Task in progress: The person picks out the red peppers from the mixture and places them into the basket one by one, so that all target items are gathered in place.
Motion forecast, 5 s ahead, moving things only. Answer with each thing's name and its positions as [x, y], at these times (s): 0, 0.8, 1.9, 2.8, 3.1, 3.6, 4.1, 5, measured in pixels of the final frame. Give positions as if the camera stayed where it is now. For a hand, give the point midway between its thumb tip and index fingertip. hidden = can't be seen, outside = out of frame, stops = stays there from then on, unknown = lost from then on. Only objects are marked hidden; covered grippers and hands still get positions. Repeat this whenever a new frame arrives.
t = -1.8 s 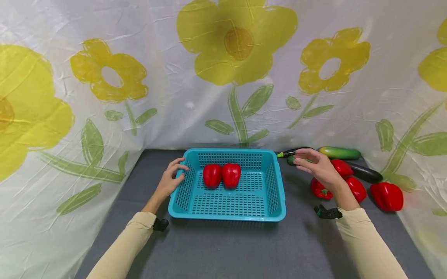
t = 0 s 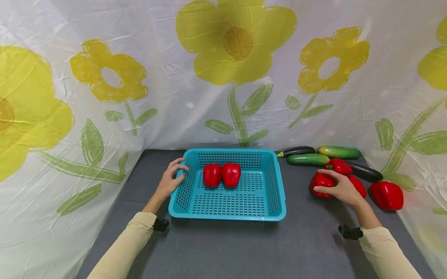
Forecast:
red bell pepper: [323, 185] [316, 186] [312, 182] [307, 178] [305, 178] [306, 170] [297, 165] [277, 157]
right hand: [308, 178] [305, 177] [301, 175] [296, 175] [294, 176] [297, 168] [290, 161] [271, 151]

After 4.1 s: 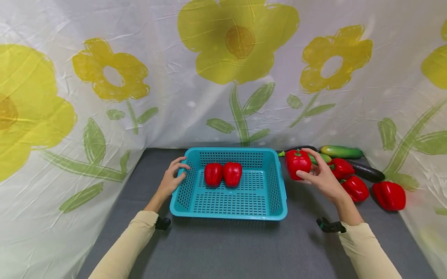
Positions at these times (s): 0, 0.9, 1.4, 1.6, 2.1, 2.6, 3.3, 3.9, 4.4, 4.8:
red bell pepper: [298, 164] [278, 157] [266, 153] [261, 153] [253, 158] [250, 163] [251, 167] [252, 168] [254, 174] [256, 174]
right hand: [291, 160] [273, 150] [260, 146] [256, 145] [246, 150] [244, 154] [243, 158] [244, 160] [243, 158] [245, 154]

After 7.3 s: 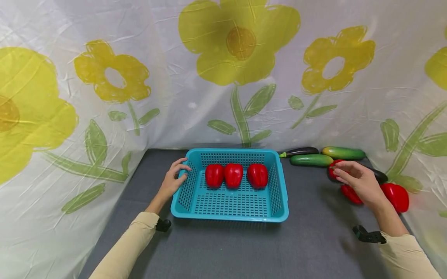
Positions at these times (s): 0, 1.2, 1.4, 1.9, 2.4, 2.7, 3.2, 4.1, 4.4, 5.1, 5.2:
red bell pepper: [354, 193] [354, 193] [356, 190] [354, 191] [347, 191] [340, 186] [328, 179] [300, 170] [290, 166] [270, 165] [267, 166]
right hand: [325, 169] [343, 181] [342, 182] [341, 185] [336, 185] [332, 182] [322, 174] [295, 163] [286, 161] [266, 160] [263, 161]

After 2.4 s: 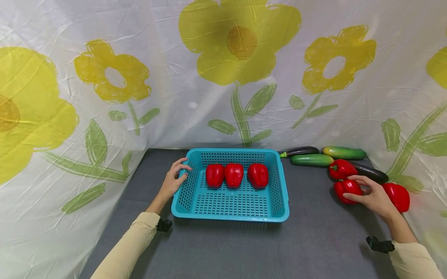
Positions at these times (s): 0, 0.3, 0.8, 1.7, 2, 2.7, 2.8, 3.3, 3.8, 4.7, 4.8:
red bell pepper: [348, 191] [341, 186] [329, 179] [300, 170] [290, 166] [271, 165] [267, 166] [251, 168] [234, 174] [220, 181] [220, 182]
right hand: [337, 185] [333, 182] [322, 174] [295, 163] [286, 161] [267, 160] [263, 160] [246, 163] [229, 167] [215, 175] [215, 176]

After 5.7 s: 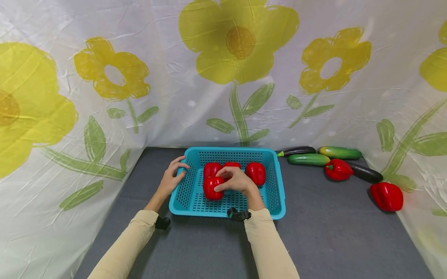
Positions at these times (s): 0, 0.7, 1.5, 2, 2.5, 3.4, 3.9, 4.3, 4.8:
red bell pepper: [214, 188] [212, 193] [211, 196] [205, 193] [200, 198] stops
right hand: [209, 182] [207, 187] [206, 189] [206, 183] [213, 178] [228, 176] [242, 171] [255, 172] [276, 171]

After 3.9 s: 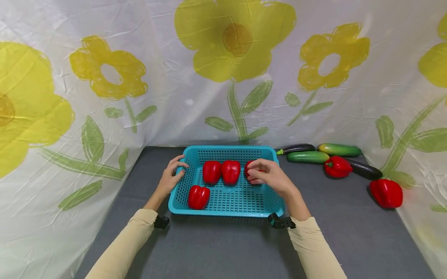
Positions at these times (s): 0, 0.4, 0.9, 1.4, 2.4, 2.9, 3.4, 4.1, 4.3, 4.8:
right hand: [241, 170] [253, 170] [275, 169] [297, 174] [323, 170] [332, 163] stops

